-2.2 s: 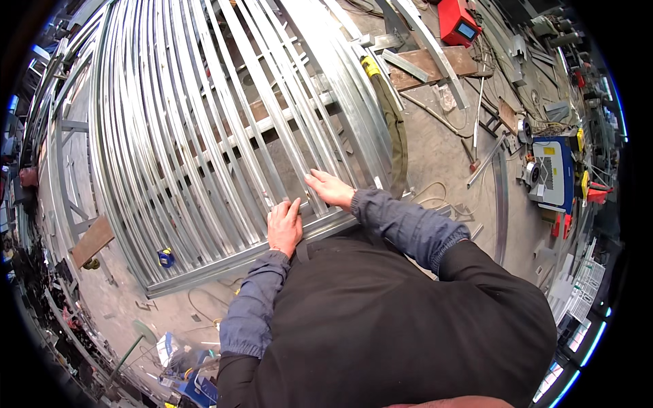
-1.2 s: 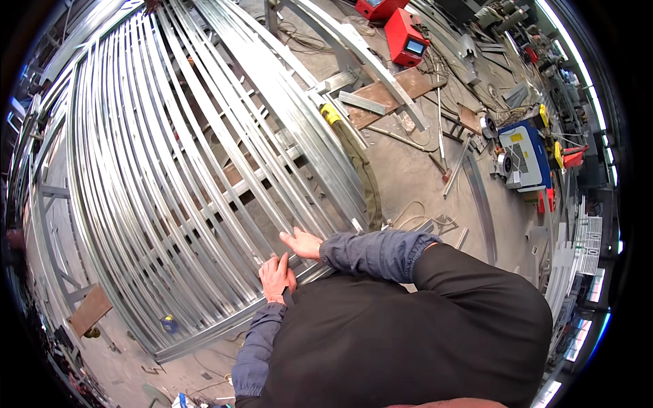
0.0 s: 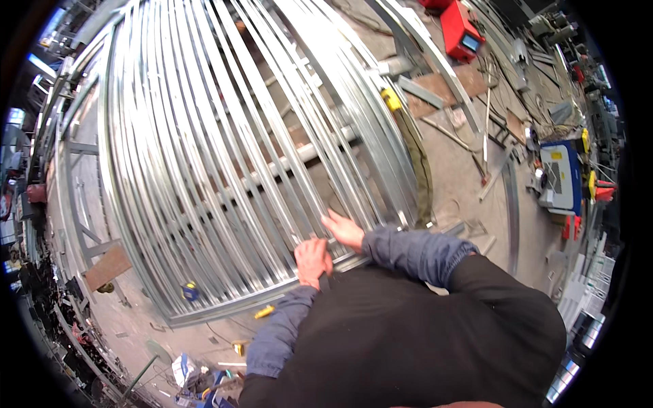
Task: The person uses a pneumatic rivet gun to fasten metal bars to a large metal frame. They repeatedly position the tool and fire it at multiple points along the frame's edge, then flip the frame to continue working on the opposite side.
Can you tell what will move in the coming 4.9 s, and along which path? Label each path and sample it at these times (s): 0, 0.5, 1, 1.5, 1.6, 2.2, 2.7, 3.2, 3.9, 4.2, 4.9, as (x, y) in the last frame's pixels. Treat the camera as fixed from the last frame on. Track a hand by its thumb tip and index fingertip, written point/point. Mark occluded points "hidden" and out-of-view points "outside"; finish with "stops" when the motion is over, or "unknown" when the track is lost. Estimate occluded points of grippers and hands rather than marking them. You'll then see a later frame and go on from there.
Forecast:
silver gun-shaped tool with yellow-taped hose: (383, 87) (383, 87) (376, 87) (395, 83) (411, 83) (430, 186) (344, 257) (416, 190) (383, 209) (368, 208) (354, 212)
left hand: (325, 252)/(325, 239) (320, 247)/(320, 232) (292, 261)/(287, 246) (286, 278)/(284, 264) (288, 270)/(287, 256) (416, 300)/(427, 268) (415, 319)/(419, 301) (310, 212)/(290, 204) (312, 199)/(281, 199) stops
right hand: (322, 218)/(330, 210) (315, 218)/(324, 199) (384, 113)/(390, 118) (401, 117)/(402, 115) (418, 127)/(419, 122) (415, 277)/(418, 239) (331, 277)/(323, 240) (408, 202)/(400, 189) (383, 221)/(385, 224) (370, 220)/(369, 222) (356, 228)/(354, 230)

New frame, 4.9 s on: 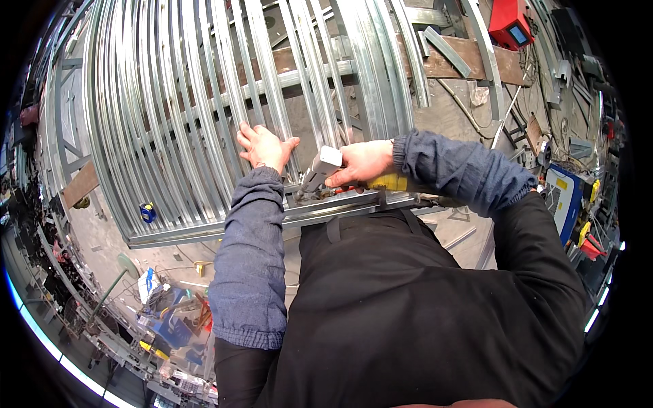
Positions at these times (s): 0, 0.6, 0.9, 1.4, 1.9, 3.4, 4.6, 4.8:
silver gun-shaped tool with yellow-taped hose: (324, 169) (322, 170) (321, 172) (324, 175) (342, 164) (338, 164) (438, 188) (434, 194)
left hand: (294, 141)/(258, 130) (294, 142)/(258, 130) (294, 142)/(256, 130) (294, 142)/(258, 130) (294, 142)/(257, 130) (294, 142)/(255, 130) (284, 177)/(272, 156) (286, 191)/(283, 178)
right hand: (327, 186)/(326, 186) (325, 188)/(328, 188) (325, 191)/(328, 189) (329, 193)/(329, 187) (344, 179)/(350, 184) (342, 182)/(345, 182) (436, 202)/(430, 182) (428, 210)/(424, 192)

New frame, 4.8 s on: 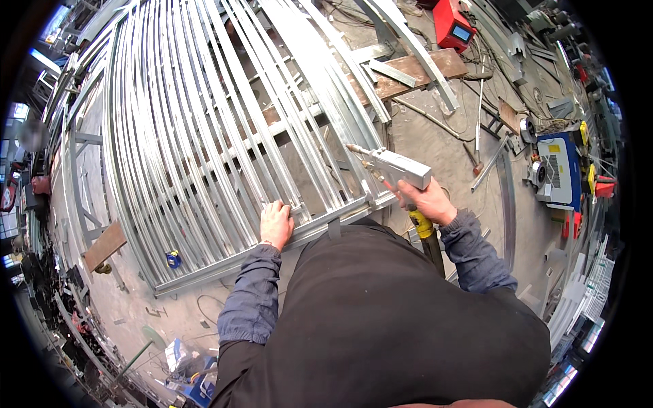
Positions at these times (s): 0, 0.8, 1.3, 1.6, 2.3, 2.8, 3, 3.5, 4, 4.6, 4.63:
silver gun-shaped tool with yellow-taped hose: (401, 171) (409, 193) (413, 195) (411, 188) (403, 187) (402, 187) (408, 195) (429, 110) (375, 23) (346, 39) (347, 41)
small metal spacer block: (294, 210) (304, 196) (314, 192) (316, 192) (318, 192) (317, 191) (316, 192) stops
left hand: (292, 220)/(288, 209) (299, 201)/(297, 192) (300, 193)/(311, 180) (310, 192)/(311, 186) (305, 193)/(309, 184) (307, 196)/(318, 181) (312, 197)/(320, 186) (305, 195)/(310, 187) (304, 209)/(309, 198) (304, 216)/(306, 203) (304, 216)/(306, 204)
right hand: (399, 183)/(394, 175) (405, 205)/(399, 192) (409, 206)/(411, 193) (406, 199)/(406, 197) (397, 199)/(400, 195) (399, 198)/(401, 196) (404, 205)/(399, 198) (425, 119)/(420, 117) (364, 27)/(370, 31) (337, 40)/(347, 38) (336, 41)/(346, 37)

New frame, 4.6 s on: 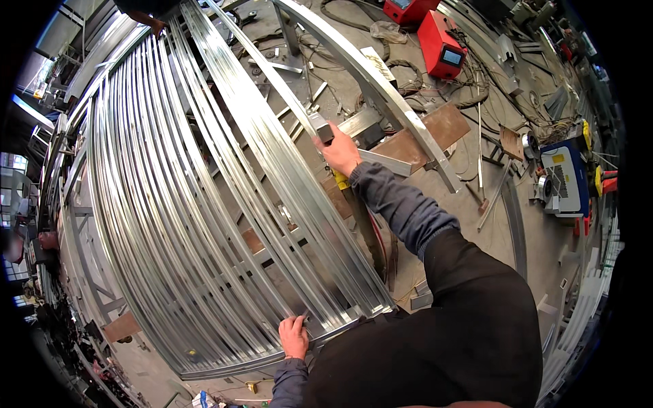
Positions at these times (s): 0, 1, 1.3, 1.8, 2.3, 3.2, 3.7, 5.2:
silver gun-shaped tool with yellow-taped hose: (324, 133) (319, 164) stops
short flat metal bar: (386, 162) (375, 160) (390, 161) (331, 317) (320, 324) (327, 329) (323, 324) (380, 167)
left hand: (303, 326)/(303, 316) (302, 325)/(302, 315) (302, 323)/(302, 314) (303, 321)/(303, 312) (303, 321)/(303, 312) (305, 319)/(302, 311) (304, 319)/(301, 311) (316, 321)/(302, 300)
right hand: (310, 138)/(324, 124) (387, 173)/(391, 153) (397, 174)/(399, 169) (344, 328)/(341, 310) (334, 334)/(330, 312) (339, 336)/(335, 313) (336, 334)/(333, 311) (390, 177)/(389, 173)

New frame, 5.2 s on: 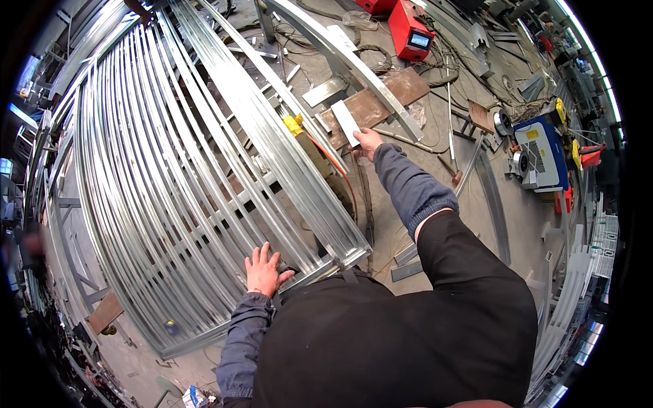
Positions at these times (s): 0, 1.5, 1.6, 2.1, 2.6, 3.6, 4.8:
silver gun-shaped tool with yellow-taped hose: (287, 115) (286, 115) (285, 115) (286, 109) (334, 130) (257, 299) (274, 252)
left hand: (293, 273)/(277, 253) (286, 262)/(280, 255) (285, 262)/(280, 255) (283, 261)/(280, 254) (294, 261)/(290, 248) (352, 304)/(356, 281) (277, 248)/(246, 235)
right hand: (355, 132)/(355, 131) (302, 144)/(320, 145) (299, 142)/(318, 145) (307, 143)/(315, 143) (373, 202)/(370, 188) (278, 279)/(279, 259) (303, 259)/(316, 257)

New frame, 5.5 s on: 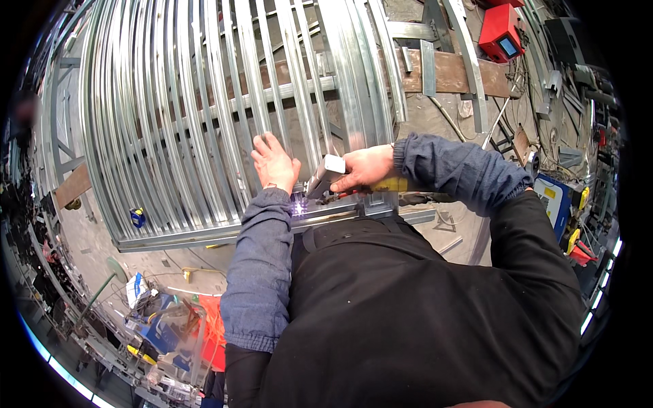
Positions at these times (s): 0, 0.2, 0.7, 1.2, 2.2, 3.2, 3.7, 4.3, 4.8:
silver gun-shaped tool with yellow-taped hose: (326, 175) (326, 177) (331, 180) (409, 192) (418, 225) (417, 239) (422, 229) (415, 192) (366, 219)
small metal spacer block: (299, 188) (299, 188) (299, 188) (301, 182) (307, 170) hidden hidden hidden hidden
left hand: (294, 163)/(265, 134) (293, 162)/(265, 134) (291, 160)/(264, 133) (296, 163)/(294, 145) (296, 174)/(299, 164) (305, 184)/(324, 157) (304, 186)/(322, 156) (332, 190)/(323, 170) (328, 190)/(332, 172)
right hand: (330, 191)/(341, 195) (331, 192)/(340, 194) (338, 196)/(345, 193) (411, 208)/(403, 198) (412, 239)/(406, 216) (411, 252)/(408, 231) (416, 242)/(413, 221) (405, 206)/(405, 188) (353, 229)/(365, 213)

